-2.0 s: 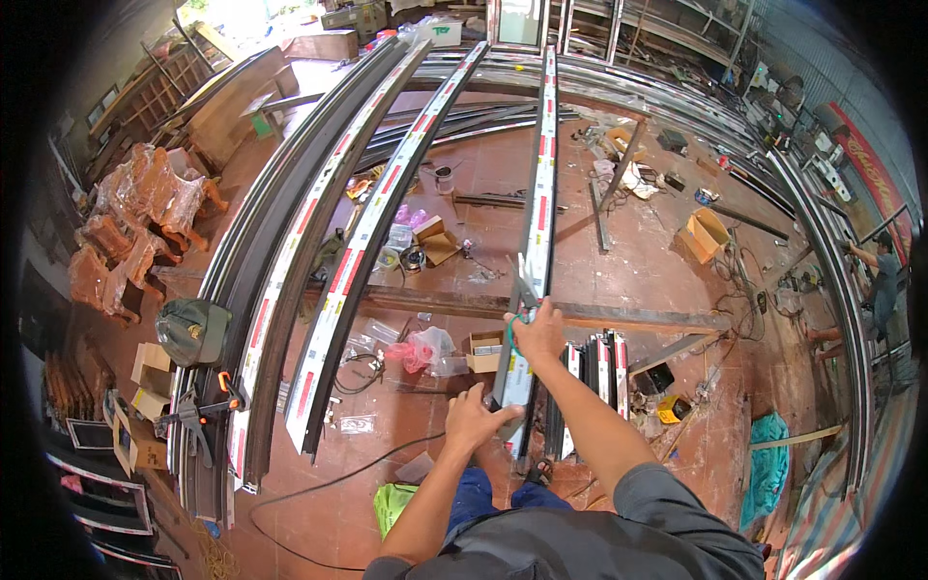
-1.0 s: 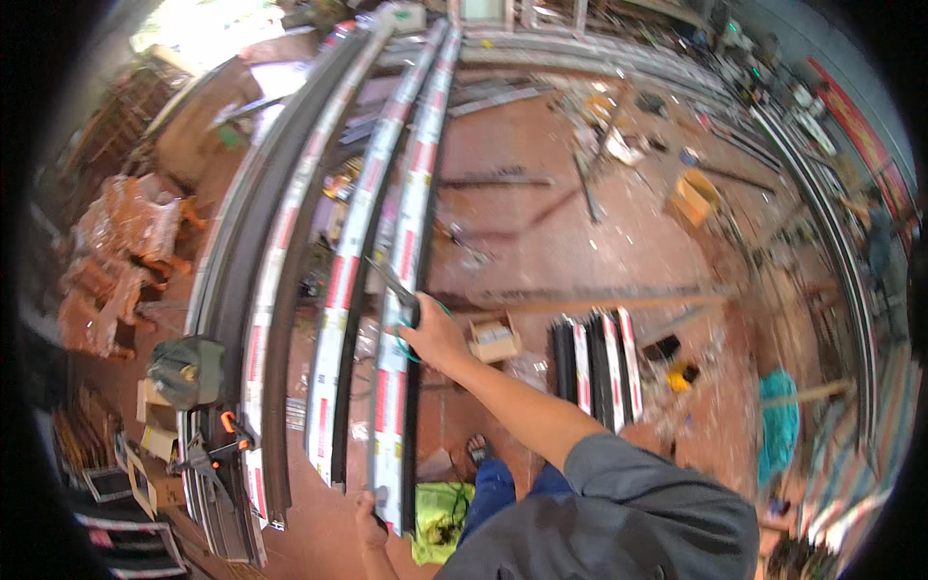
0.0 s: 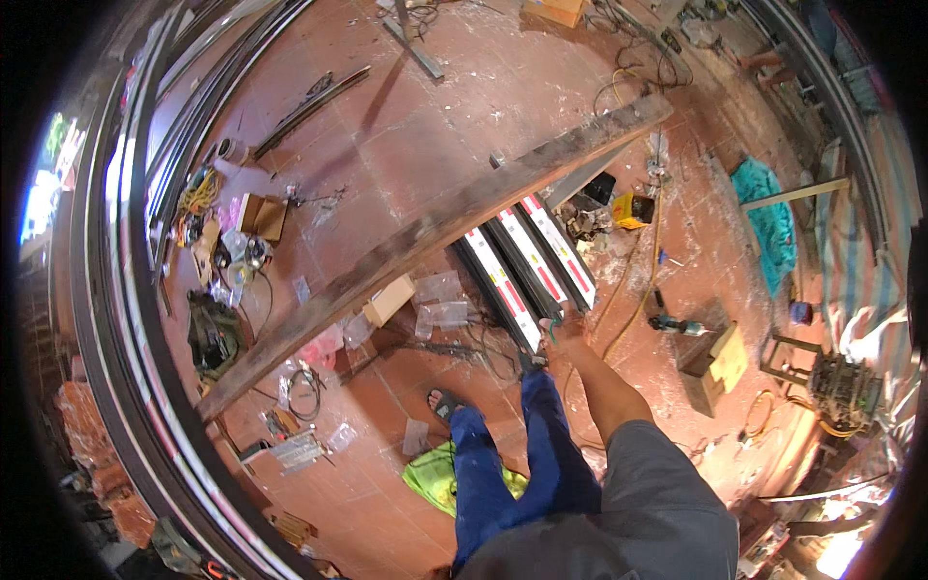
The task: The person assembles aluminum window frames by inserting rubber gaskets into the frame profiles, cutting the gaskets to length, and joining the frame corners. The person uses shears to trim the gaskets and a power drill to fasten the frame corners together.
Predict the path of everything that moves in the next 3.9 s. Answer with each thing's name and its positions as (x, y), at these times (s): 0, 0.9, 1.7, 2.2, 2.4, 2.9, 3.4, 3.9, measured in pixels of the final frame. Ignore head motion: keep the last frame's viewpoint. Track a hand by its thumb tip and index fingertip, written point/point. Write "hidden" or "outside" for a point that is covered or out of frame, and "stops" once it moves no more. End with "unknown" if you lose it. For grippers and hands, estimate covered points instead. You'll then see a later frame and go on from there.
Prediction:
green-handled shears: (548, 328) hidden (225, 531) (177, 499) (166, 478) (191, 540) outside outside
short mitered aluminum profile: (528, 261) (543, 301) (255, 529) (206, 516) (199, 503) (212, 503) stops
left hand: (382, 501)/(393, 503) (453, 541)/(457, 542) outside (325, 557)/(333, 553) (311, 552)/(316, 543) outside outside outside
right hand: (543, 322)/(560, 307) (598, 358)/(605, 332) (251, 429)/(213, 459) (181, 437)/(184, 452) (175, 417)/(172, 434) (213, 511)/(225, 480) outside/(340, 553) outside/(356, 563)

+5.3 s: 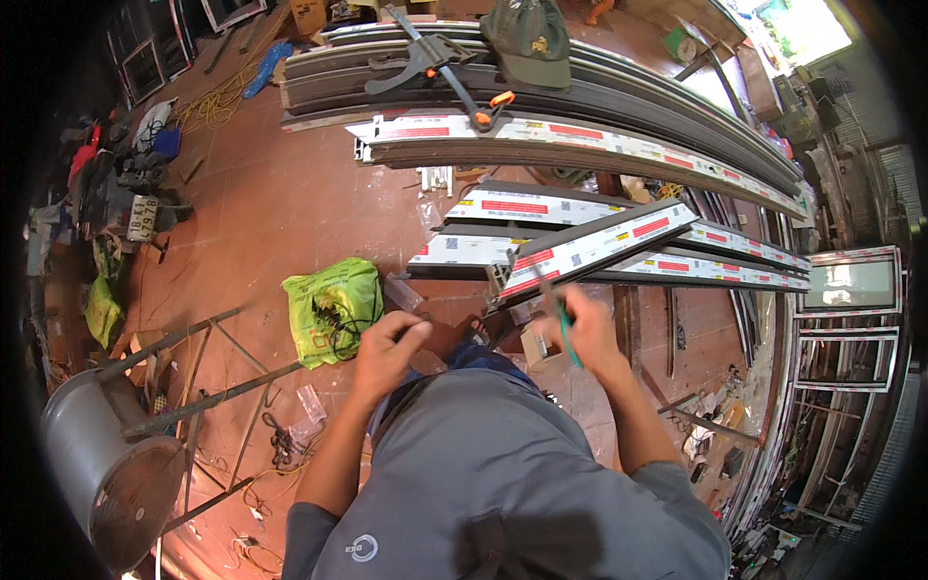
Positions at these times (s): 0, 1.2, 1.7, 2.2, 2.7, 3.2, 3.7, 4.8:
green-handled shears: (558, 312) (585, 133) stops
black rubber gasket strip: hidden (287, 324) (341, 281) (481, 336) (475, 350) (471, 337) (482, 316) (486, 315)
left hand: (423, 329)/(423, 330) (274, 327)/(293, 324) (317, 272)/(362, 233) (297, 359)/(293, 355) (441, 365)/(444, 331) (460, 345)/(457, 342) (464, 324)/(463, 324) (473, 319)/(467, 320)
right hand: (533, 327)/(554, 304) (608, 145)/(607, 118) (377, 350)/(371, 340) (766, 303)/(764, 287) (437, 346)/(434, 349) (477, 325)/(474, 341) (510, 309)/(499, 321) (510, 306)/(503, 314)

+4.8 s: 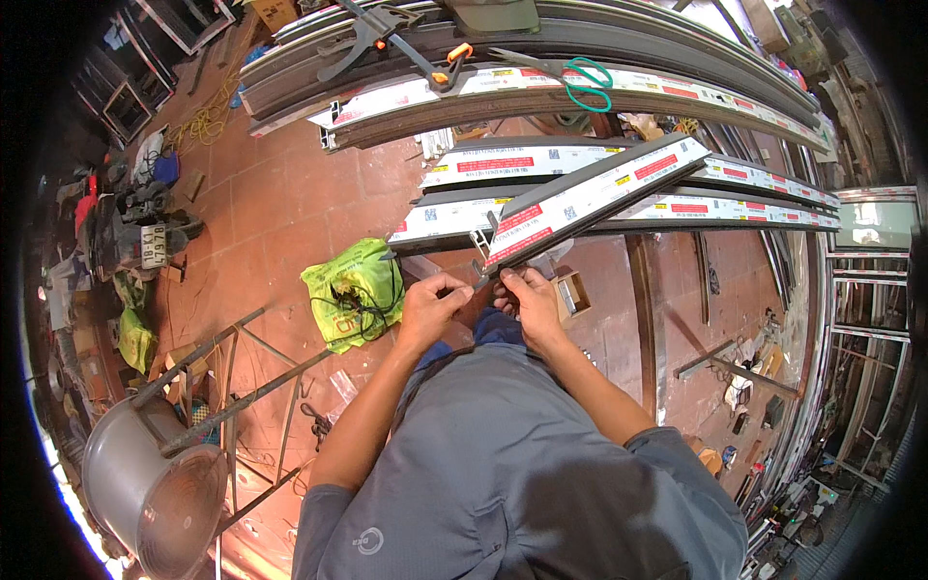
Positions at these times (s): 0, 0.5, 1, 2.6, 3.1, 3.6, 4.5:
short mitered aluminum profile: (597, 196) (597, 196) (603, 192) (598, 201) (609, 195) (606, 193) (618, 183)
black rubber gasket strip: (484, 284) (478, 282) (490, 273) (563, 248) (604, 218) (608, 212) (617, 203)
left hand: (470, 290)/(465, 292) (462, 288)/(462, 296) (492, 250)/(486, 266) (480, 293)/(479, 296) (471, 294)/(468, 299) (451, 302)/(450, 305) (454, 303)/(451, 307)
right hand: (508, 271)/(502, 280) (496, 286)/(496, 274) (510, 281)/(514, 276) (640, 211)/(640, 210) (694, 173)/(693, 173) (691, 178)/(693, 191) (695, 168)/(710, 163)

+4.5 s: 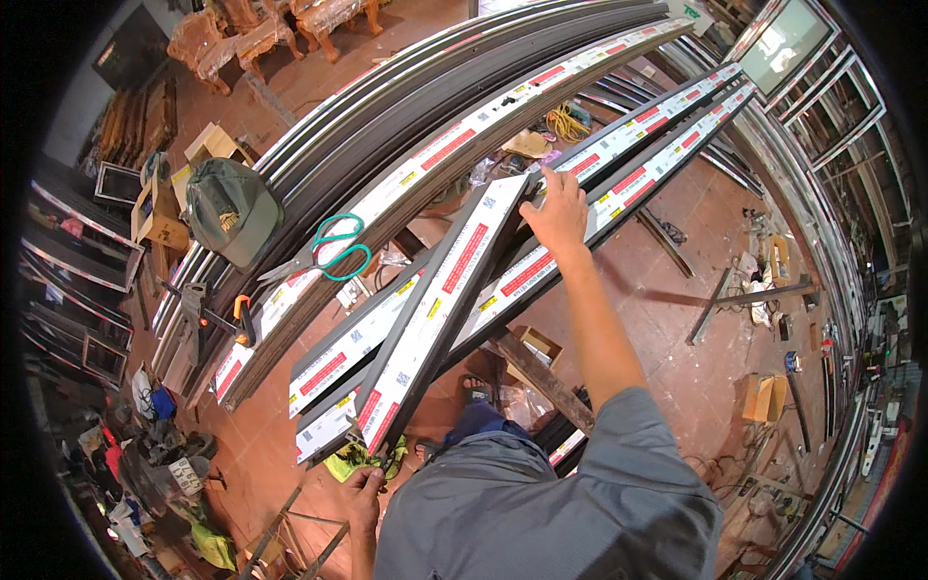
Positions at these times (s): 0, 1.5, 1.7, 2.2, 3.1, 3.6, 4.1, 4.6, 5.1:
green-handled shears: (316, 257) (316, 257) (316, 257) (316, 257) (316, 257) (316, 257) (316, 257) (312, 256) (472, 526)
short mitered aluminum profile: (439, 302) (439, 296) (441, 296) (441, 292) (439, 295) (442, 300) (440, 327) stops
black rubber gasket strip: (455, 316) (454, 311) (455, 310) (455, 308) (448, 313) (454, 317) (442, 357) (430, 400) (417, 447)
left hand: (377, 472)/(380, 473) (359, 441)/(377, 446) (367, 464)/(377, 467) (377, 465)/(378, 467) (372, 469)/(374, 466) (384, 463)/(388, 467) (399, 454)/(403, 457) (402, 452)/(404, 449) (410, 459)/(412, 445)
right hand: (526, 203)/(542, 180) (526, 202)/(532, 210) (523, 207)/(532, 214) (512, 209)/(527, 209) (464, 250)/(492, 217) (471, 250)/(494, 216) (364, 275)/(359, 243) (339, 280)/(341, 241) (497, 534)/(476, 525)

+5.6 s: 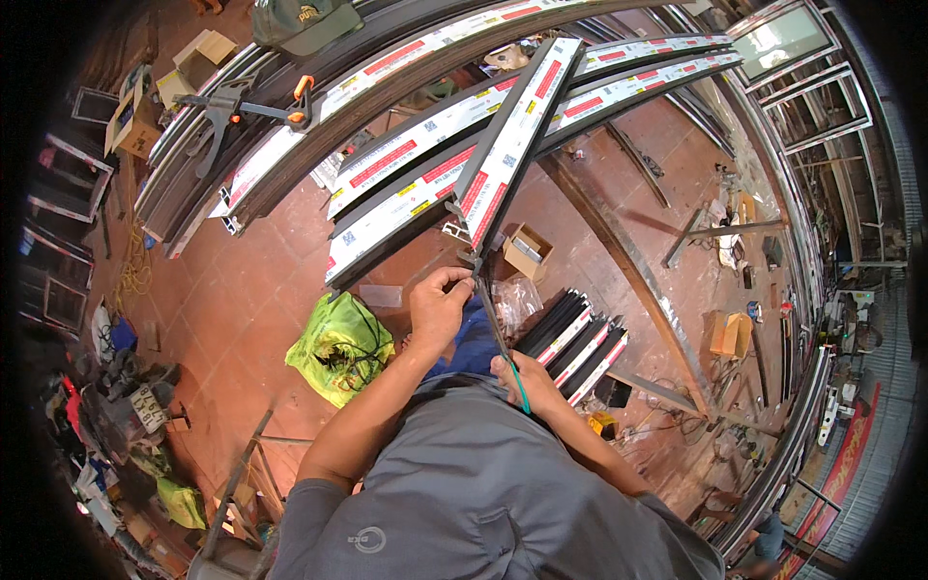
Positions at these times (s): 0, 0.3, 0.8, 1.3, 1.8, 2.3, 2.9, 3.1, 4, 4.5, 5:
green-handled shears: (500, 341) (500, 342) (497, 339) (502, 348) (561, 319) (552, 197) (406, 18) (421, 17) stops
short mitered aluminum profile: (516, 133) (516, 133) (516, 133) (516, 133) (516, 133) (520, 123) (516, 135) (516, 135) (526, 94) stops
left hand: (468, 281)/(469, 280) (468, 282)/(467, 277) (470, 281)/(466, 274) (465, 276)/(468, 278) (477, 270)/(482, 275) (462, 284)/(465, 291) (422, 308)/(425, 311) (433, 297)/(433, 298) (417, 273)/(412, 279) (375, 336)/(372, 352) (341, 391)/(341, 394)
right hand: (493, 358)/(504, 378) (489, 348)/(499, 375) (484, 348)/(500, 374) (493, 360)/(498, 378) (547, 330)/(543, 336) (528, 217)/(547, 219) (410, 36)/(429, 25) (451, 35)/(466, 16) (520, 131)/(492, 82) (489, 341)/(491, 337) (527, 390)/(529, 395)

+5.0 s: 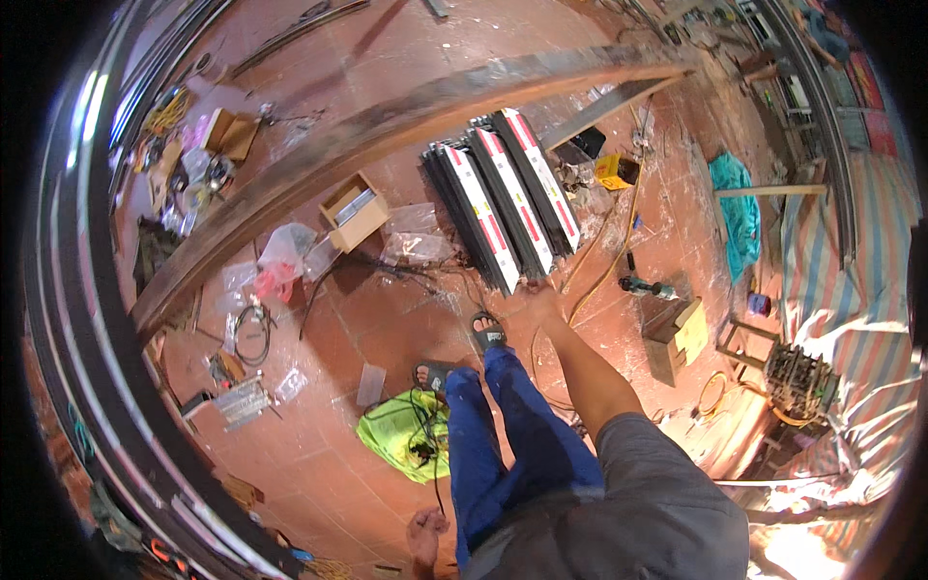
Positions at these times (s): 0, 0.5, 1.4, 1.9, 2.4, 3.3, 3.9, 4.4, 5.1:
short mitered aluminum profile: (539, 177) (539, 177) (423, 403) (199, 419) (141, 431) (124, 385) (98, 398) (104, 412) (104, 412)
left hand: (432, 513)/(436, 510) (426, 508)/(421, 505) (315, 531)/(338, 498) (303, 553)/(309, 528) (291, 531)/(293, 510) (314, 510)/(305, 480) (258, 483)/(254, 462) (295, 517)/(303, 481) (304, 573)/(306, 558)
right hand: (520, 286)/(529, 280) (548, 221)/(579, 206) (625, 332)/(581, 282) (123, 280)/(79, 324) (104, 345)/(86, 372) unknown

